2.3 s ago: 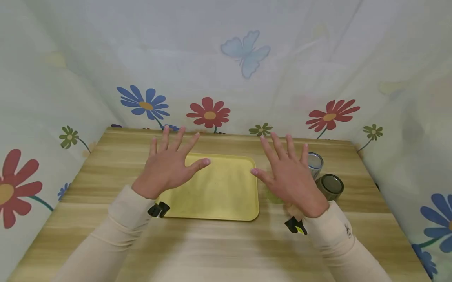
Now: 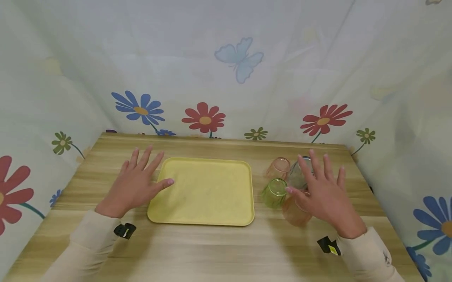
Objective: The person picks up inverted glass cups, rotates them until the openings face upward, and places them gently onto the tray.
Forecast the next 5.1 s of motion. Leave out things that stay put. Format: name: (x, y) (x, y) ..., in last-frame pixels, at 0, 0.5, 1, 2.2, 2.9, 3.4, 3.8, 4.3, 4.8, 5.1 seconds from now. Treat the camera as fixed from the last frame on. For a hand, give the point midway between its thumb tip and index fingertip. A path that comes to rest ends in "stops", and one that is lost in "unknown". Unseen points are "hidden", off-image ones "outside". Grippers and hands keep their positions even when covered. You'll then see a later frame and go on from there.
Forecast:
left hand: (166, 166) (165, 173) (164, 180) (155, 189) (156, 189) (156, 189) (153, 189) stops
right hand: (287, 171) (288, 178) (288, 183) (289, 199) (293, 199) (292, 199) (291, 200) (289, 201) (290, 203) (287, 204)

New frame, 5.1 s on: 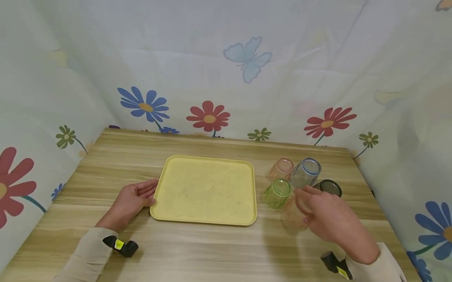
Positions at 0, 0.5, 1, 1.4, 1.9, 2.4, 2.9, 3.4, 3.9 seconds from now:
large translucent orange glass cup: (295, 211) (295, 211) (295, 211) (295, 211) (295, 211) (249, 195) (238, 190) (232, 187) (222, 182)
right hand: (292, 205) (288, 207) (281, 201) (275, 198) (265, 192) (255, 186) (244, 182) (237, 179) (226, 176)

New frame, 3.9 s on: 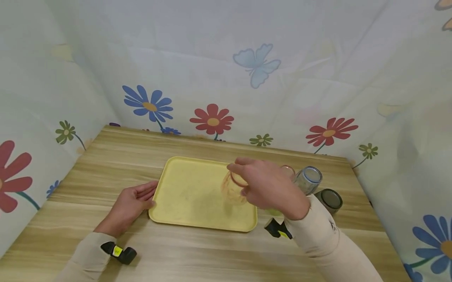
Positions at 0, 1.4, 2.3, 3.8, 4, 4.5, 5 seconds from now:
large translucent orange glass cup: (235, 186) (213, 175) (209, 169) (202, 158) stops
left hand: (155, 190) (155, 190) (155, 191) (155, 191) (155, 191) (159, 183) (185, 170)
right hand: (231, 179) (216, 169) (211, 166) (204, 155) (203, 155) stops

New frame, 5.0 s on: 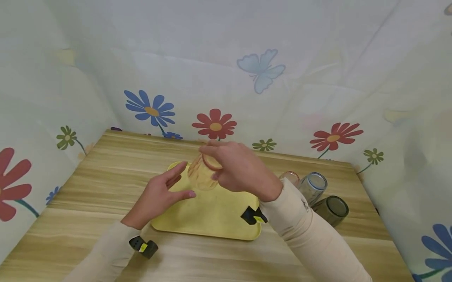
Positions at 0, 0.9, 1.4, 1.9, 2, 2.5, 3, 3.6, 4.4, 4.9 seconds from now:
large translucent orange glass cup: (205, 171) (205, 170) (207, 167) (212, 166) (212, 165) (213, 163) (215, 164) (215, 163) (219, 162) (223, 165)
left hand: (187, 176) (196, 171) (196, 169) (198, 166) (198, 165) (197, 160) (198, 158) (198, 157) (203, 157) (208, 158)
right hand: (203, 163) (205, 162) (209, 159) (216, 160) (217, 159) (223, 157) (226, 158) (226, 160) (223, 163) (204, 172)

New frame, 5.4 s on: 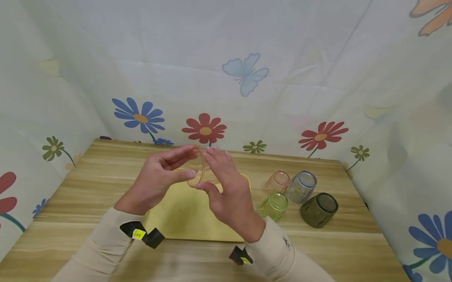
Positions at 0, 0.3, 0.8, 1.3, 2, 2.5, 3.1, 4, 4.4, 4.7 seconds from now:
large translucent orange glass cup: (210, 168) (207, 163) (210, 163) (206, 164) (192, 164) (188, 163) (180, 162) (175, 160) (173, 158) (171, 155)
left hand: (192, 158) (190, 155) (195, 155) (192, 156) (180, 154) (175, 154) (169, 154) (164, 153) (163, 151) (162, 149)
right hand: (197, 169) (203, 161) (216, 154) (212, 155) (196, 157) (191, 157) (183, 156) (178, 154) (177, 152) (176, 149)

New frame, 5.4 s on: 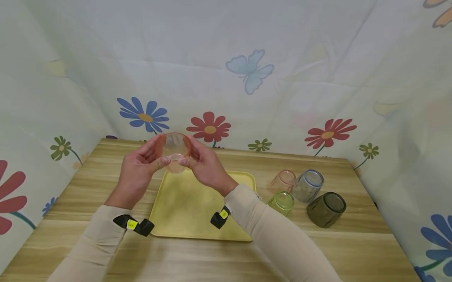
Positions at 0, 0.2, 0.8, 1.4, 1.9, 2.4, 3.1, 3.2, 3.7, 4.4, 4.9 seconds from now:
large translucent orange glass cup: (174, 152) (174, 152) (172, 152) (171, 153) (171, 155) (172, 156) (173, 159) (173, 159) (173, 161) (174, 162) (174, 165)
left hand: (165, 145) (164, 144) (163, 145) (163, 146) (163, 148) (163, 149) (163, 151) (164, 152) (164, 154) (164, 157) (165, 158)

